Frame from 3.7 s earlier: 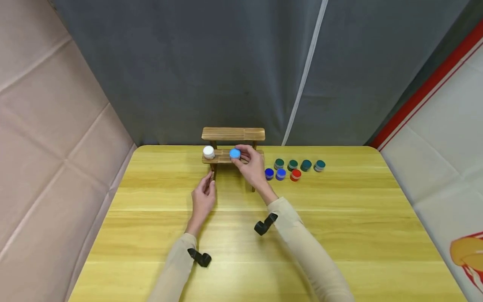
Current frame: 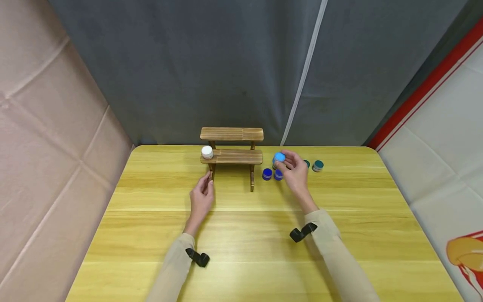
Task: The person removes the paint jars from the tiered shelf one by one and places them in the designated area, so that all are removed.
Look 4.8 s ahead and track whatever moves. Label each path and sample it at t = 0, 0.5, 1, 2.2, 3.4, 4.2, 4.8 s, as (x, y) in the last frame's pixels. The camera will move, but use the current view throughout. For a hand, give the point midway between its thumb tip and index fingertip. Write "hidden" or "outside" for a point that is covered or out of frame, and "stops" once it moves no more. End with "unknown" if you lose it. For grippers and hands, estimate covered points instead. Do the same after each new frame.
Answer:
light blue paint jar: (279, 159) (288, 161) (295, 165) (308, 173) stops
right hand: (279, 157) (288, 160) (295, 164) (309, 171) (311, 170) (303, 161) (288, 155)

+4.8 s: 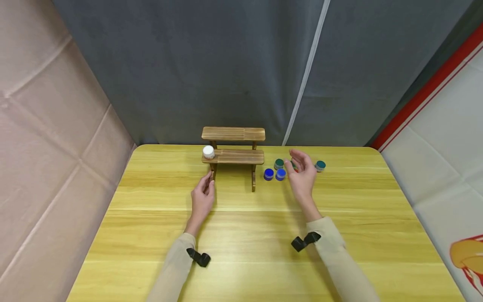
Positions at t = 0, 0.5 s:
right hand: (290, 155) (273, 152)

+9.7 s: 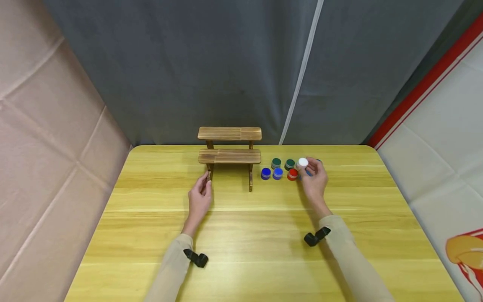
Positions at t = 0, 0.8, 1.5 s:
white paint jar: (303, 164) (320, 167) (320, 174)
right hand: (304, 162) (321, 166) (323, 174)

